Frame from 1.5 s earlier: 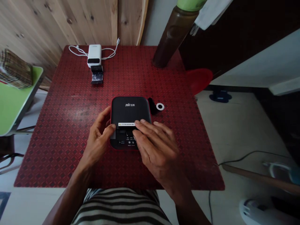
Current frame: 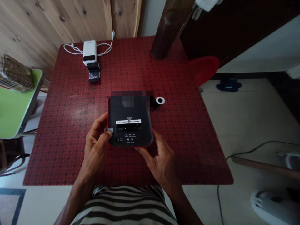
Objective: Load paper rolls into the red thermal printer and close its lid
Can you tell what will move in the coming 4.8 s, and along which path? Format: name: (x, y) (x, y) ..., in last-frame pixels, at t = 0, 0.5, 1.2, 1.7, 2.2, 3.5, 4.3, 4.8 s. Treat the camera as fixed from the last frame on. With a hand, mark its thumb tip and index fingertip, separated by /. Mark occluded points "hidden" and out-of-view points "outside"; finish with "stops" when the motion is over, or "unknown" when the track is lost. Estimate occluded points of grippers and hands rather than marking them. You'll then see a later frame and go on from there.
small black-wrapped paper roll: hidden (127, 119) (128, 116) (128, 114) (162, 131) (149, 131) hidden hidden
black-wrapped paper roll with loose end: (158, 101) (158, 101) (158, 101) (158, 101) (158, 101) (167, 139) (127, 118) (123, 120)
right hand: (137, 144)/(146, 127) (137, 145)/(146, 126) (126, 113)/(121, 117) (132, 117)/(126, 116) (160, 134)/(160, 126) (162, 140)/(152, 122) (130, 111)/(126, 116) (132, 123)/(117, 119)

